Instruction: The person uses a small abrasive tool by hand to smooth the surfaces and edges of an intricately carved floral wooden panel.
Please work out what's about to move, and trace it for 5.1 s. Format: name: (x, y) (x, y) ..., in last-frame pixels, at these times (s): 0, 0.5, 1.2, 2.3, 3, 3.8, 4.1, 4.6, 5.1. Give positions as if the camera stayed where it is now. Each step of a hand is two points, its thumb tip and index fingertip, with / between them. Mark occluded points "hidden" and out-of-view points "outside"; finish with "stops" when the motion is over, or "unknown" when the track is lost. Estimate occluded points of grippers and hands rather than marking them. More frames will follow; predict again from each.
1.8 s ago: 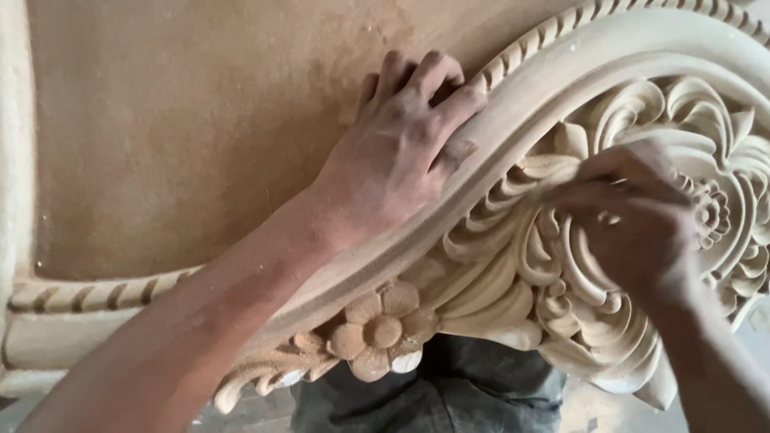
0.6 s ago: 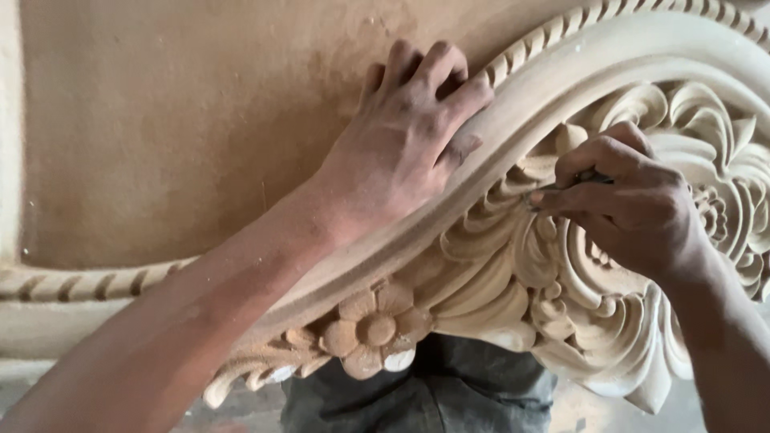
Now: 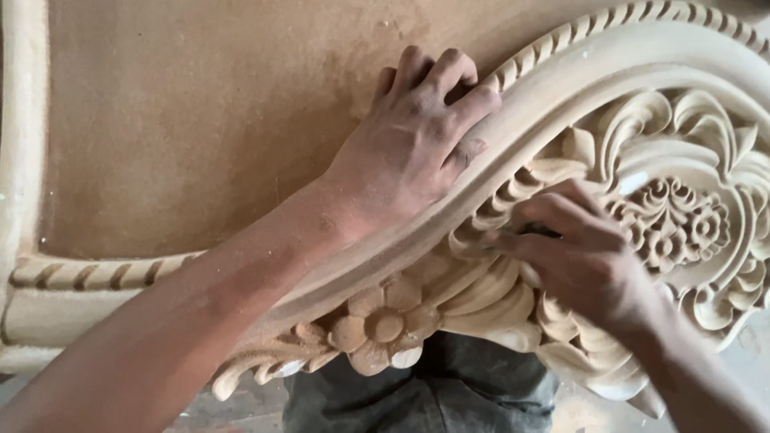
small dark folded piece of sandpaper: (508, 232) (548, 204) (500, 243) (501, 253) (486, 248) (505, 219) (502, 224) (542, 234) (525, 234)
left hand: (478, 146)/(490, 101) (479, 140)/(489, 96) (458, 147)/(473, 104) (468, 138)/(479, 88) (471, 141)/(485, 88) (465, 136)/(483, 83) (459, 136)/(476, 89) (466, 142)/(490, 82) (460, 135)/(475, 97)
right hand: (503, 242)/(508, 241) (539, 207)/(538, 220) (477, 241)/(491, 237) (476, 227)/(487, 222) (482, 228)/(488, 234) (479, 197)/(489, 200) (474, 198)/(482, 208) (508, 185)/(510, 199) (498, 213)/(509, 217)

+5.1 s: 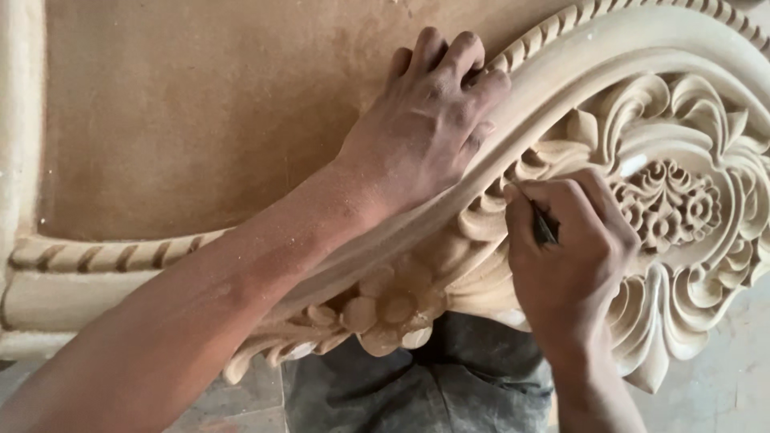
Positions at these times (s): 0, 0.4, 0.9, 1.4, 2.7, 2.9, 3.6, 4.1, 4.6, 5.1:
small dark folded piece of sandpaper: (538, 219) (584, 205) (559, 191) (546, 190) (553, 197) (546, 196) (556, 214) (534, 222) (517, 212) (514, 227)
left hand: (477, 121)/(495, 83) (475, 124)/(501, 77) (483, 136)/(500, 88) (487, 135)/(499, 87) (489, 133)/(503, 86) (484, 133)/(500, 88) (491, 137)/(503, 91) (486, 134)/(505, 80) (482, 131)/(497, 87) (479, 125)/(493, 90)
right hand: (512, 199)/(522, 202) (579, 168)/(582, 177) (524, 167)/(536, 173) (509, 172)/(517, 172) (523, 176)/(528, 176) (522, 178)/(526, 180) (558, 169)/(560, 171) (498, 206)/(505, 190) (491, 193)/(495, 191) (494, 201)/(502, 216)

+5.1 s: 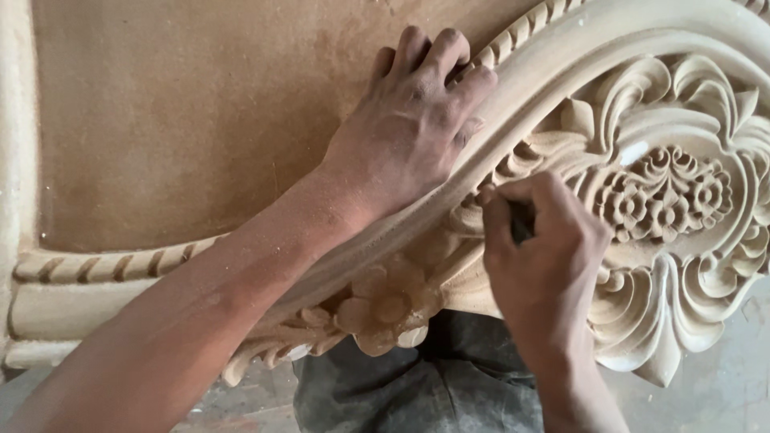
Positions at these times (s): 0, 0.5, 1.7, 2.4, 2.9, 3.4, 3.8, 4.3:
small dark folded piece of sandpaper: (515, 216) (540, 202) (498, 193) (544, 234) (472, 186) (478, 184) (483, 183) (507, 149)
left hand: (475, 112)/(488, 74) (484, 104)/(508, 50) (474, 114)/(490, 63) (465, 111)/(490, 70) (473, 116)/(492, 75) (474, 107)/(489, 69) (478, 103)/(487, 71) (458, 72)/(457, 86)
right hand: (494, 191)/(502, 206) (529, 182)/(538, 190) (503, 201)/(491, 185) (521, 214)/(535, 196) (507, 226)/(467, 219) (501, 217)/(461, 217) (500, 201)/(465, 206) (497, 159)/(506, 139)

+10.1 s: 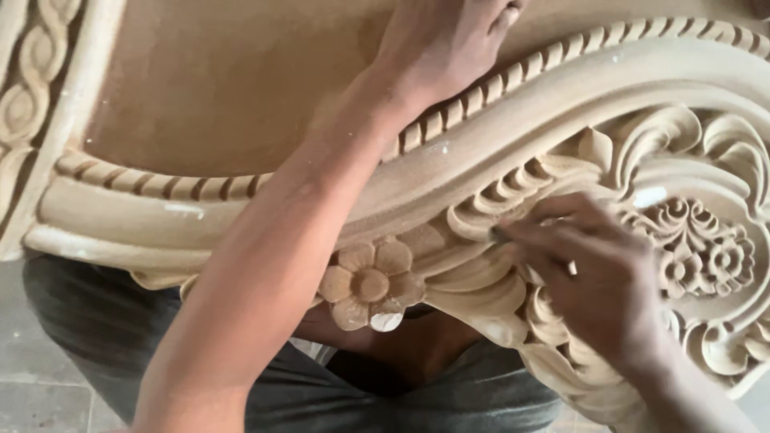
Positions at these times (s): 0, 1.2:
right hand: (517, 233)/(516, 220) (514, 266)/(506, 242)

